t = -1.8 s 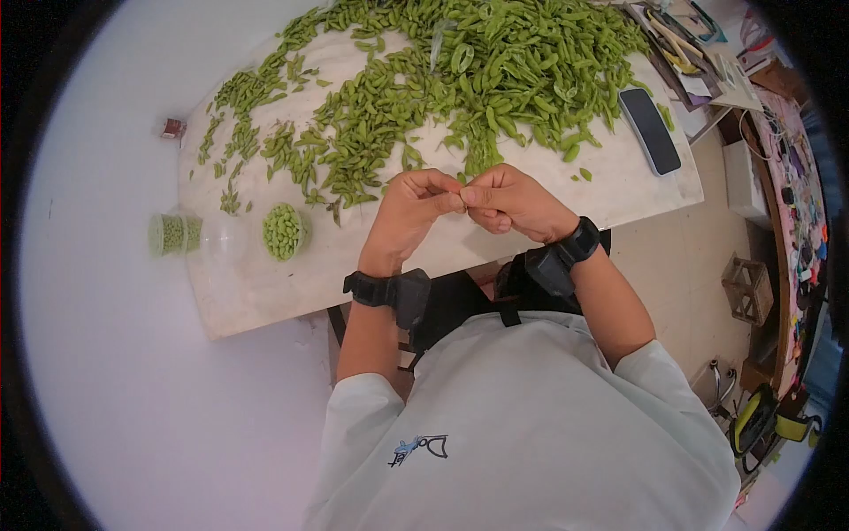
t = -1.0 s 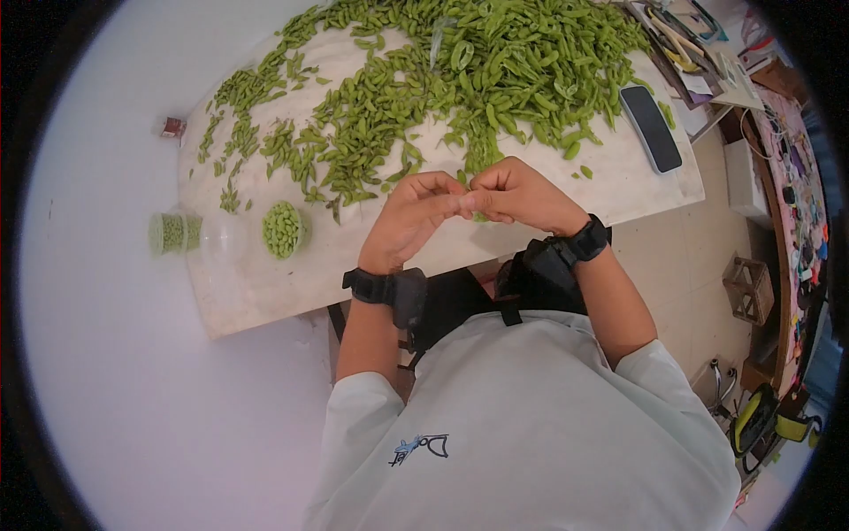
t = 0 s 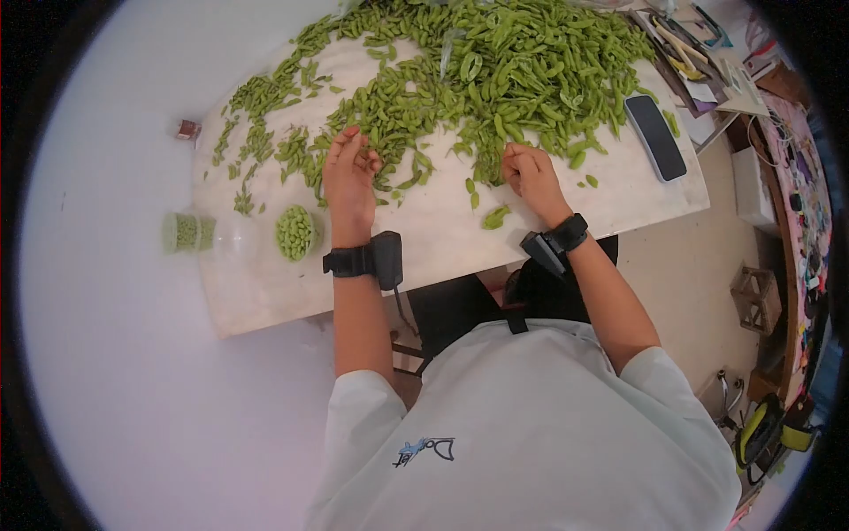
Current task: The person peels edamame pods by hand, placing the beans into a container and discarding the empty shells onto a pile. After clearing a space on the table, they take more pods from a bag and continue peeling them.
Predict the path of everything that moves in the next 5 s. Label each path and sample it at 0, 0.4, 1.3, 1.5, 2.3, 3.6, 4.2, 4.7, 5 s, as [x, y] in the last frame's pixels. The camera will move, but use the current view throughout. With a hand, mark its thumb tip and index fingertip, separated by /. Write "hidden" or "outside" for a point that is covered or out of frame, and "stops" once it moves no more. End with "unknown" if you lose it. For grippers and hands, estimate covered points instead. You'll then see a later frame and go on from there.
green edamame pod: hidden hidden [468, 141] [470, 150] [474, 166] [444, 144] [466, 144] [475, 148] [481, 153]
left hand: [353, 136]/[356, 129] [376, 89]/[371, 87] [467, 147]/[466, 130] [469, 154]/[469, 139] [462, 156]/[463, 164] [434, 135]/[444, 138] [455, 140]/[469, 138] [469, 146]/[478, 149] [475, 150]/[482, 155]
right hand: [513, 157]/[515, 172] [521, 148]/[518, 168] [489, 150]/[488, 169] [484, 156]/[491, 174] [482, 168]/[486, 180] [479, 176]/[486, 180] [474, 155]/[479, 159] [482, 156]/[484, 173] [485, 155]/[489, 175]

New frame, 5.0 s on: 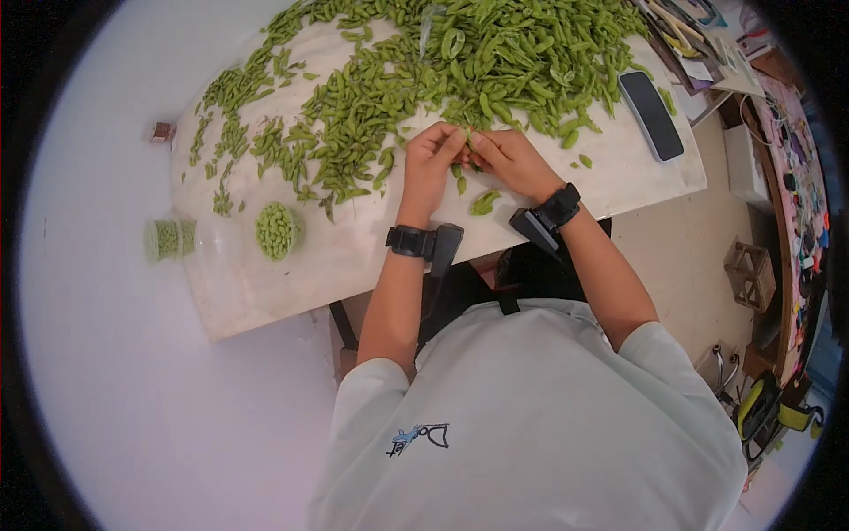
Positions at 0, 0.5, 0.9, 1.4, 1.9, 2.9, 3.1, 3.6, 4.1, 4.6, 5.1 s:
green edamame pod: [467, 135] [470, 134] [477, 140] [475, 132] [475, 132] [477, 150] [477, 149] [476, 149] [476, 148] [471, 146] [468, 144]
left hand: [460, 132]/[468, 138] [465, 138]/[470, 128] [468, 141]/[468, 129] [291, 204]/[283, 193] [273, 204]/[271, 194] [479, 162]/[468, 153] [479, 162]/[466, 154] [480, 160]/[466, 151] [479, 159]/[468, 155] [468, 159]/[458, 152] [463, 160]/[454, 153]
right hand: [471, 138]/[475, 158] [480, 134]/[490, 155] [480, 133]/[493, 155] [485, 126]/[496, 155] [482, 130]/[498, 156] [477, 140]/[491, 153] stops

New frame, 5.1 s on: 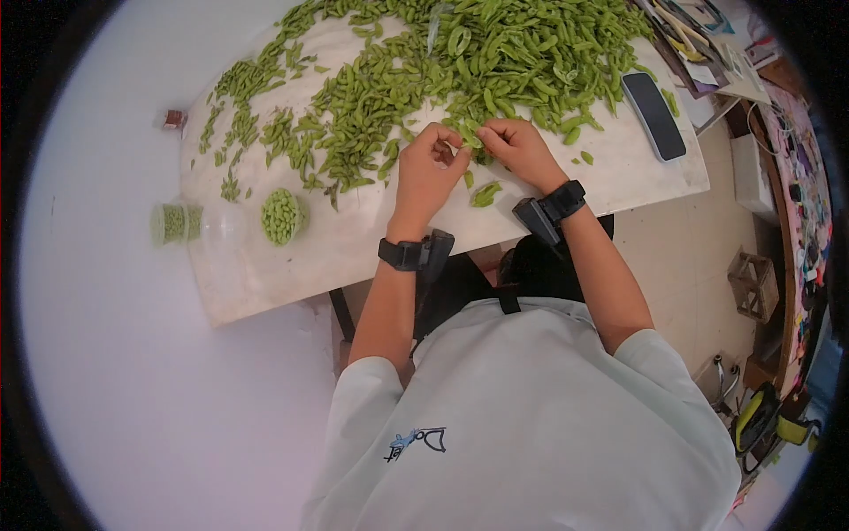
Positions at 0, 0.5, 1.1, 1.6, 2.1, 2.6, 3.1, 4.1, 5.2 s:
green edamame pod: hidden hidden hidden hidden hidden hidden hidden [443, 98] [455, 111]
left hand: [465, 152]/[457, 145] [265, 218]/[259, 215] [313, 221]/[277, 195] [312, 182]/[304, 163] [403, 114]/[400, 96] [376, 98]/[381, 83] [357, 78]/[343, 76] [433, 102]/[433, 88] [448, 116]/[450, 105]
right hand: [478, 132]/[495, 146] [478, 132]/[495, 149] [479, 130]/[495, 148] [494, 118]/[484, 118] [496, 116]/[482, 115] [495, 118]/[482, 118] [496, 120]/[483, 120] [452, 103]/[460, 110] [462, 112]/[467, 136]

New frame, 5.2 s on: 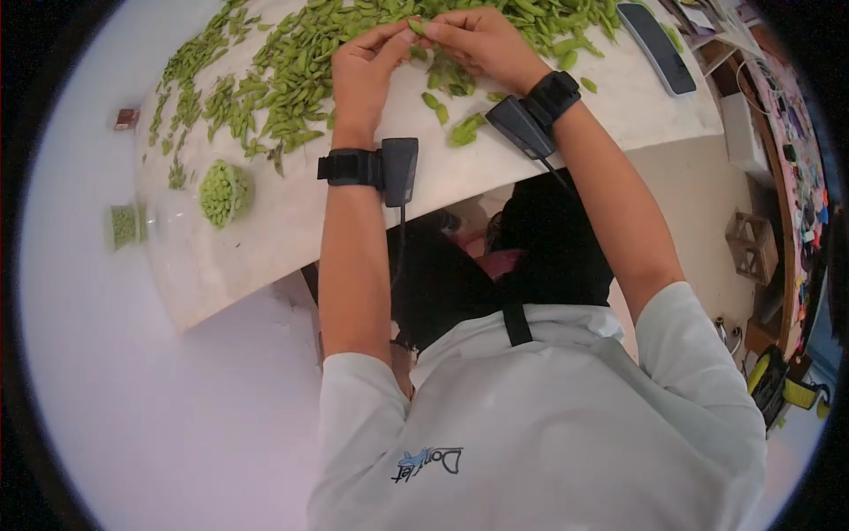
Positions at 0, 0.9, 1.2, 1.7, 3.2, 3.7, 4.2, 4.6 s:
green edamame pod: [417, 27] hidden hidden hidden [410, 50] [414, 37] [412, 46] [418, 54]
left hand: [407, 34]/[411, 26] [400, 32]/[410, 29] [403, 32]/[412, 31] [404, 37]/[413, 38] [396, 39]/[395, 53] [406, 36]/[408, 41] [401, 39]/[401, 31] [408, 53]/[406, 36]
right hand: [425, 23]/[434, 53] [418, 22]/[435, 52] [420, 23]/[442, 53] [418, 32]/[425, 55] [414, 36]/[429, 71] [415, 40]/[420, 65] [417, 45]/[427, 70] [417, 49]/[424, 65]

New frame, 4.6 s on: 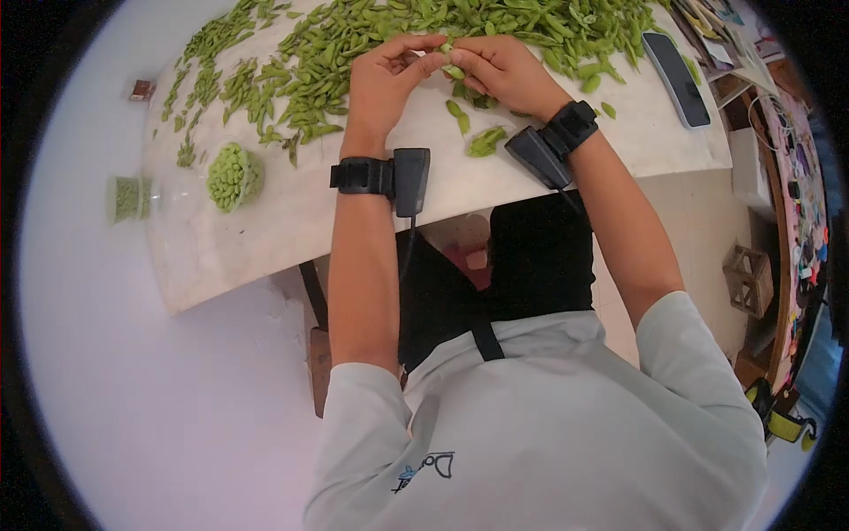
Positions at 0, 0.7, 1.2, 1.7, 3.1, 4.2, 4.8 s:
green edamame pod: [450, 61] [466, 25] [465, 23] [458, 35] [461, 29] [456, 53] [453, 54]
left hand: [439, 58]/[440, 41] [283, 75]/[296, 72] [236, 117]/[230, 107] [470, 57]/[452, 25] [450, 55]/[440, 40] [447, 55]/[443, 53] [437, 45]/[434, 39]
right hand: [451, 55]/[453, 72] [468, 26]/[458, 49] [467, 29]/[463, 51] [463, 33]/[476, 53] [455, 38]/[470, 59] [455, 43]/[463, 61] [456, 44]/[459, 61]

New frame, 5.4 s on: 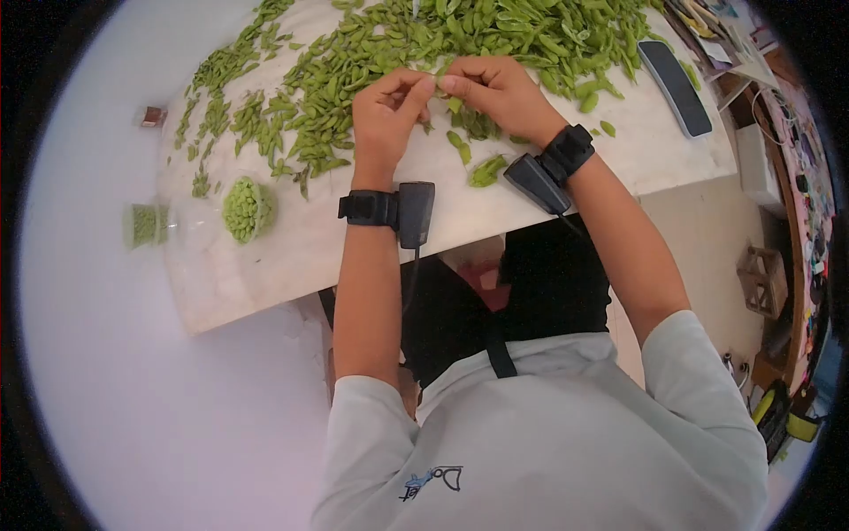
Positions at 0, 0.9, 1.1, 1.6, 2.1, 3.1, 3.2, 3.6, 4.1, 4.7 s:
green edamame pod: hidden hidden hidden hidden [311, 102] [437, 58] [436, 59] [433, 63] [440, 53] [435, 54]
left hand: [425, 80]/[428, 80] [236, 206]/[227, 184] [292, 129]/[286, 111] [324, 94]/[321, 84] [327, 98]/[323, 83] [426, 65]/[436, 52] [425, 65]/[434, 53] [422, 67]/[430, 53] [433, 62]/[442, 51] [435, 64]/[444, 59]
right hand: [443, 85]/[451, 93] [490, 49]/[469, 39] [489, 49]/[471, 40] [488, 48]/[474, 38] [483, 50]/[469, 42] [447, 56]/[454, 88] [446, 58]/[454, 90] [443, 63]/[452, 90] [452, 51]/[456, 84] [450, 53]/[453, 87]

